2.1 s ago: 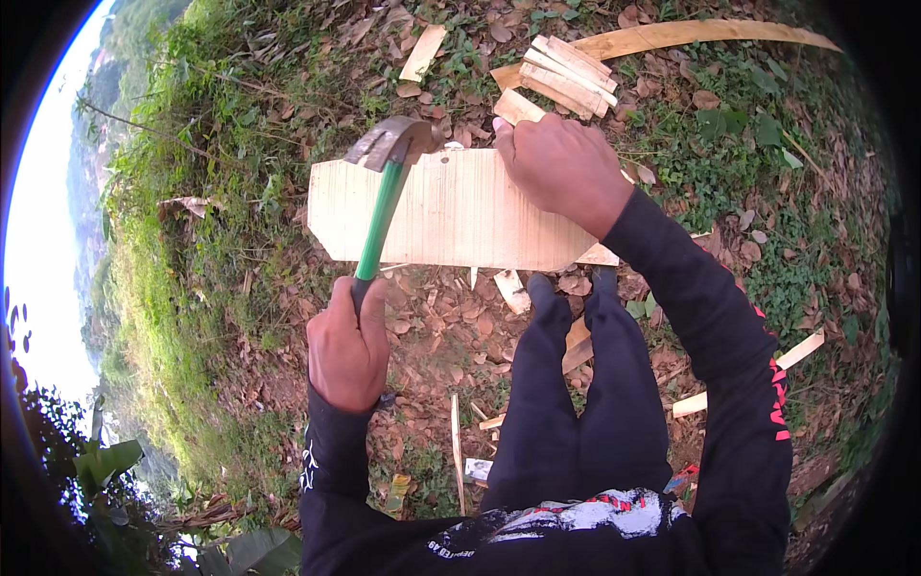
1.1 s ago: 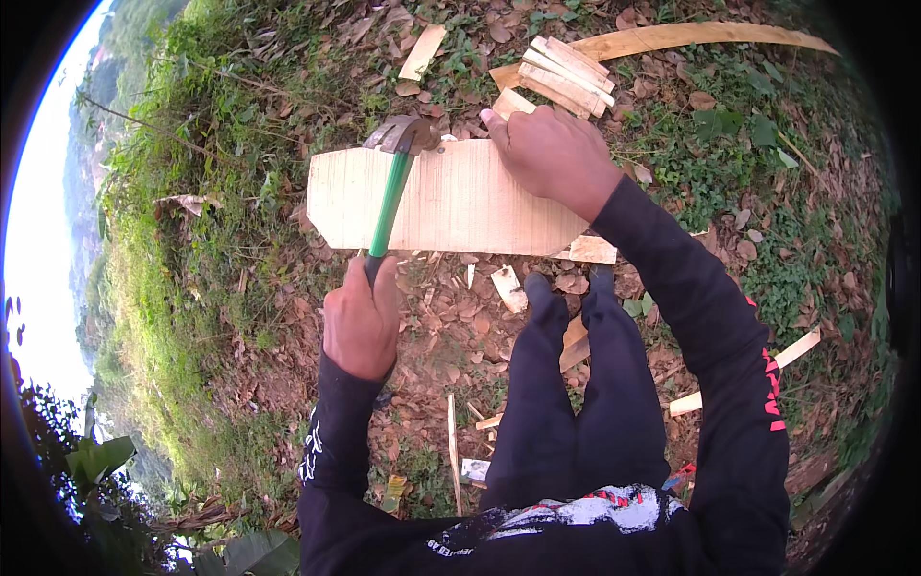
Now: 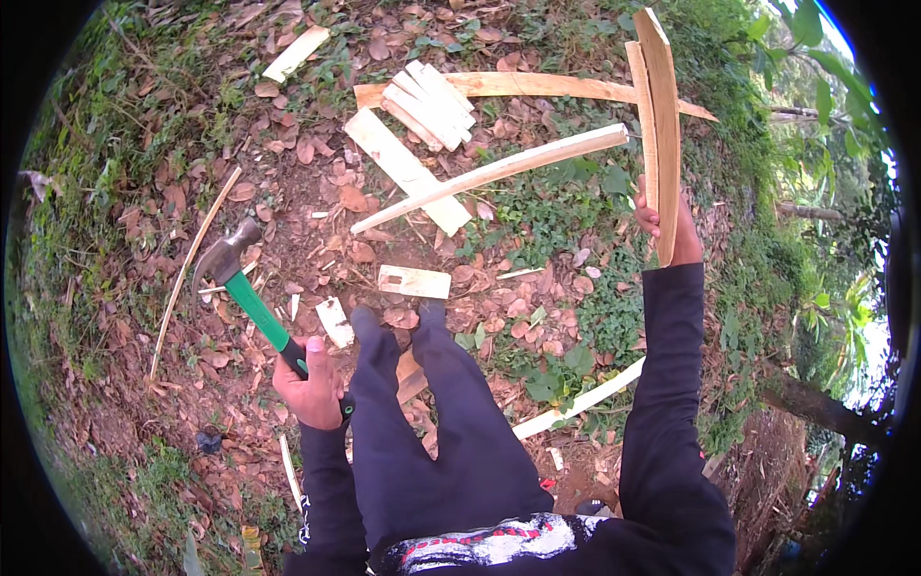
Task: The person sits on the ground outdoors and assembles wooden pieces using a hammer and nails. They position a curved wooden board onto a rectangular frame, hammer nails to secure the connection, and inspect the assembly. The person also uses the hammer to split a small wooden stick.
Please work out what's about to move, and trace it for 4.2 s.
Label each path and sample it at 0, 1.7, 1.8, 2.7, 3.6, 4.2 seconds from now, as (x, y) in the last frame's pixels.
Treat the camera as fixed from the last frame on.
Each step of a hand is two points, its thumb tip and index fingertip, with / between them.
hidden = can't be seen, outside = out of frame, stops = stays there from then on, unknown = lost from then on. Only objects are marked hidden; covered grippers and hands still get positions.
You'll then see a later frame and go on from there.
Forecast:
claw hammer with green handle: (253, 305) (228, 233) (237, 230) (333, 273) (329, 376) (293, 361)
wide wooden board with cut corners: (659, 132) (364, 243) stops
long square wooden stick: (482, 174) (345, 206) (344, 202) (390, 299) (301, 230) (460, 210)
left hand: (322, 326)/(323, 336) (291, 203)/(292, 200) (301, 203)/(300, 199) (343, 279)/(331, 277) (333, 411)/(328, 414) (308, 377)/(310, 381)
right hand: (681, 190)/(662, 206) (508, 329)/(497, 331) (502, 334)/(491, 336) (339, 376)/(343, 337) (243, 234)/(255, 240) (488, 147)/(499, 178)

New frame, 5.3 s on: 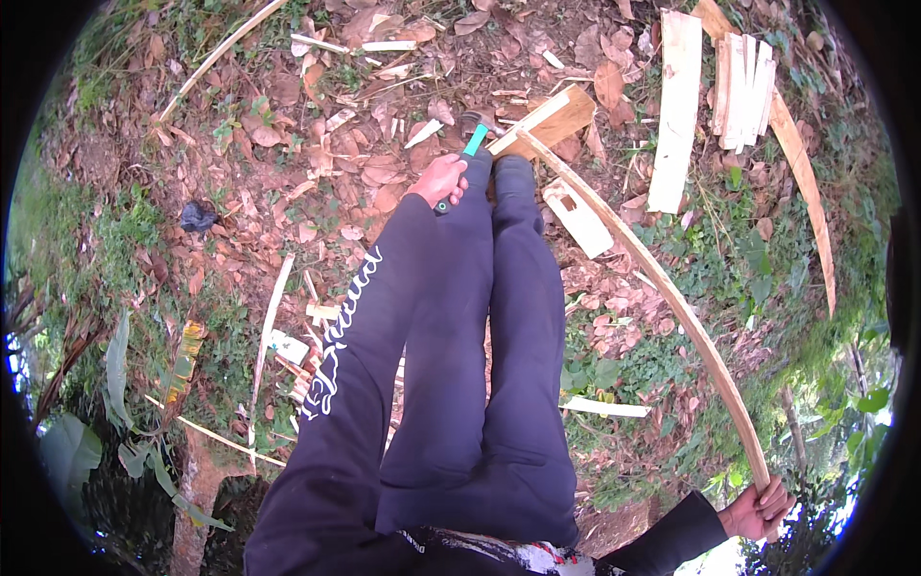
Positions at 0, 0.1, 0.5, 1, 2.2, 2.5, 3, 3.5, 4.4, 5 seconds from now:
claw hammer with green handle: (475, 141) (474, 125) (471, 112) (490, 125) (536, 142) (475, 76) (436, 109) (354, 214) (360, 258) (364, 272)
wide wooden board with cut corners: (544, 124) (544, 124) (544, 124) (544, 124) (560, 147) (559, 140) stops
long square wooden stick: (676, 302) (666, 289) (715, 330) (727, 347) (730, 336) (739, 324) (767, 332) (794, 371) (687, 524) (584, 537)
left hand: (464, 163)/(467, 165) (472, 155)/(476, 152) (476, 138)/(482, 136) (476, 146)/(480, 141) (518, 152)/(516, 142) (490, 117)/(485, 106) (447, 143)/(448, 133) (364, 243)/(367, 235) (371, 281)/(374, 274) (375, 292)/(378, 286)
right hand: (786, 512)/(772, 518) (783, 510)/(769, 520) (800, 534)/(788, 540) (815, 516)/(804, 523) (819, 503)/(808, 511) (820, 506)/(812, 507) unknown

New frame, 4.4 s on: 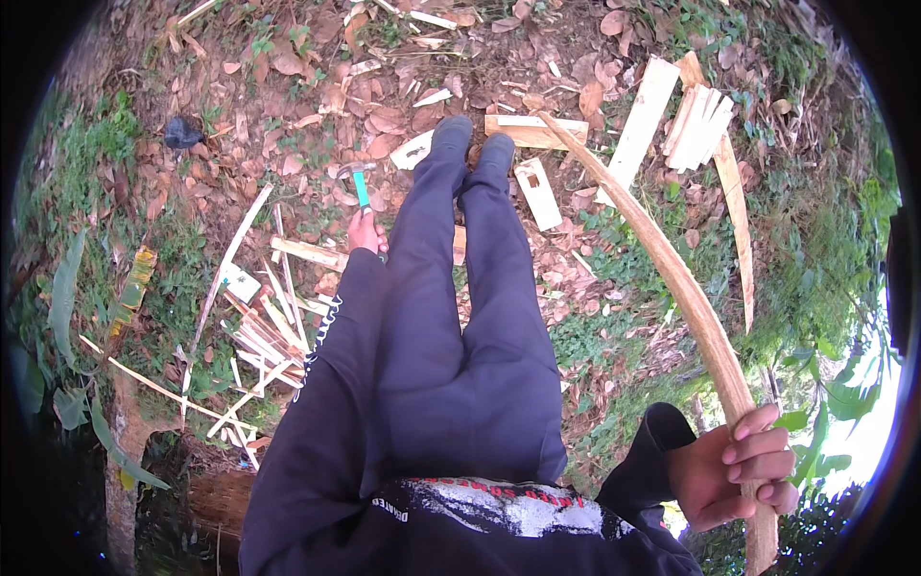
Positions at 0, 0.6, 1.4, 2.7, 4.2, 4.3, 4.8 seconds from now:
long square wooden stick: (676, 274) (635, 285) (650, 298) (705, 267) (737, 234) (731, 224) (750, 219)
left hand: (369, 210)/(369, 205) (368, 221)/(370, 217) (372, 221)/(376, 218) outside outside outside/(394, 574) outside
right hand: (747, 518)/(757, 495) (665, 500)/(687, 471) (676, 447)/(706, 420) (747, 248)/(746, 267) (811, 172)/(775, 175) (801, 155)/(768, 162) (818, 154)/(787, 160)

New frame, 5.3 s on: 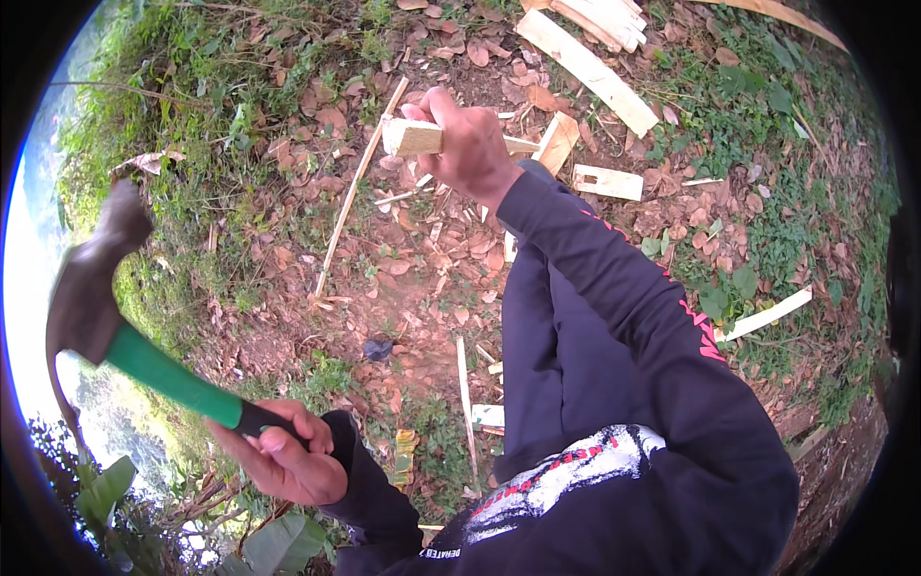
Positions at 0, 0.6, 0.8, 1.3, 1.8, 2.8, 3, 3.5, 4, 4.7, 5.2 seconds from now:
claw hammer with green handle: (161, 372) (229, 228) (322, 193) (320, 170) (102, 233) (73, 284) (242, 195) (284, 178) (305, 167) (137, 263) (69, 319)
long square wooden stick: (475, 141) (487, 131) (479, 117) (477, 106) (485, 98) (476, 116) stops
left hand: (260, 431)/(208, 394) (269, 362)/(216, 308) (250, 358)/(226, 294) (234, 331)/(207, 272) (234, 304)/(191, 260) (249, 316)/(203, 263) (275, 317)/(231, 260) (248, 312)/(200, 268) (298, 285)/(265, 233) (255, 336)/(217, 277) (255, 330)/(204, 272)
right hand: (405, 119)/(425, 125) (423, 95)/(442, 108) (421, 88)/(436, 98) (415, 76)/(430, 91) (415, 63)/(432, 79) (409, 106)/(422, 100) (400, 115)/(411, 107) (410, 107)/(422, 98) (403, 110)/(417, 106) (411, 117)/(422, 109) (410, 121)/(419, 111)

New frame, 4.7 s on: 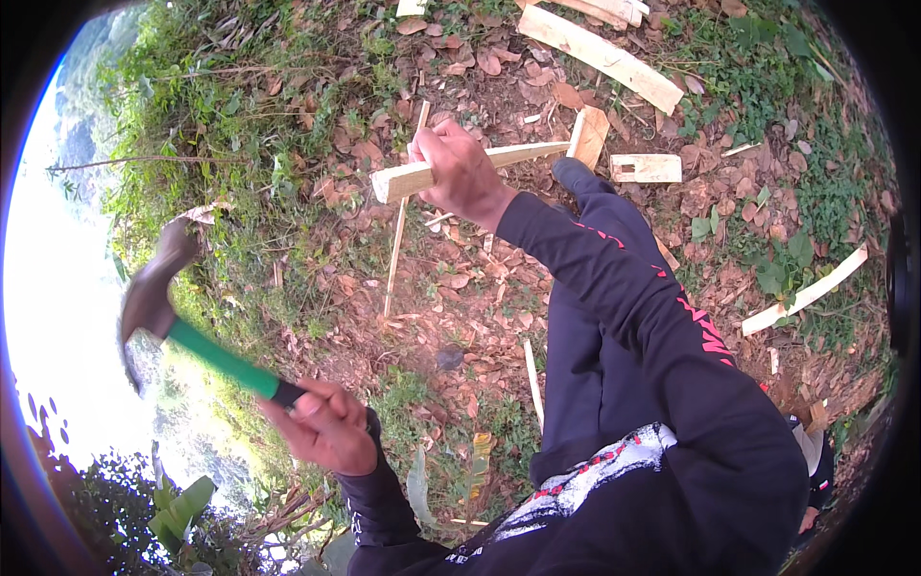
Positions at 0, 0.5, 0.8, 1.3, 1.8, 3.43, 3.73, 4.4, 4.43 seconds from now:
claw hammer with green handle: (210, 353) (166, 402) (263, 313) (162, 406) (235, 295) hidden hidden (402, 195) (407, 195)
long square wooden stick: (475, 161) (475, 159) (475, 163) (478, 159) (488, 150) (683, 177) (686, 168) (734, 153) (724, 147)
left hand: (308, 392)/(274, 350) (307, 390)/(263, 350) (310, 388)/(273, 349) (282, 400)/(245, 365) (309, 365)/(271, 331) (511, 162)/(520, 173) (501, 155)/(508, 168) (394, 219)/(399, 229) (396, 221)/(399, 232)
right hand: (417, 170)/(423, 164) (417, 173)/(420, 165) (420, 175)/(424, 164) (417, 170)/(421, 160) (423, 154)/(431, 147) (674, 142)/(675, 149) (685, 132)/(681, 134) (750, 122)/(744, 114) (750, 118)/(743, 109)

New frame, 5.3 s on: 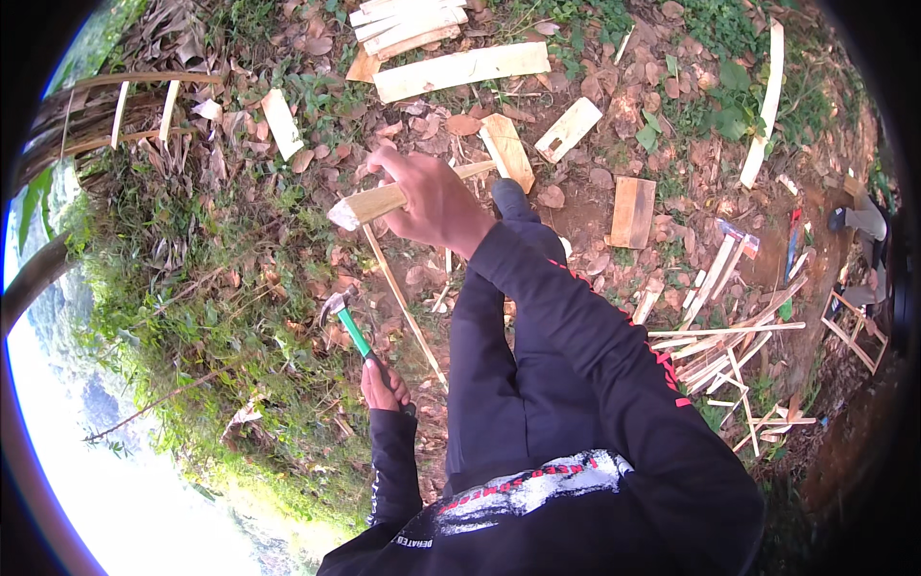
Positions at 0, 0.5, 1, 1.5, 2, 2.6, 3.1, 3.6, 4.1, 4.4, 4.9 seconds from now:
claw hammer with green handle: (354, 333) (306, 344) (242, 433) (206, 475) (242, 398) (215, 424) (196, 436) (258, 386) (289, 386) (288, 399) (317, 394)
long square wooden stick: (426, 184) (416, 201) (380, 239) (375, 246) (379, 237) (386, 230) (389, 232) (389, 233) (396, 239) (396, 237) (405, 235)
left hand: (365, 361)/(384, 363) (329, 380)/(350, 378) (284, 467)/(282, 446) (278, 478)/(265, 455) (284, 450)/(267, 427) (265, 463)/(247, 440) (249, 474)/(228, 453) (295, 445)/(271, 426) (311, 450)/(283, 429) (324, 456)/(296, 434) (339, 451)/(310, 430)
right hand: (388, 195)/(379, 177) (367, 251)/(371, 242) (342, 282)/(348, 272) (348, 279)/(345, 271) (350, 265)/(347, 258) (344, 277)/(343, 259) (349, 273)/(344, 253) (351, 271)/(350, 258) (358, 277)/(360, 268) (357, 274)/(360, 264) (353, 282)/(359, 270)

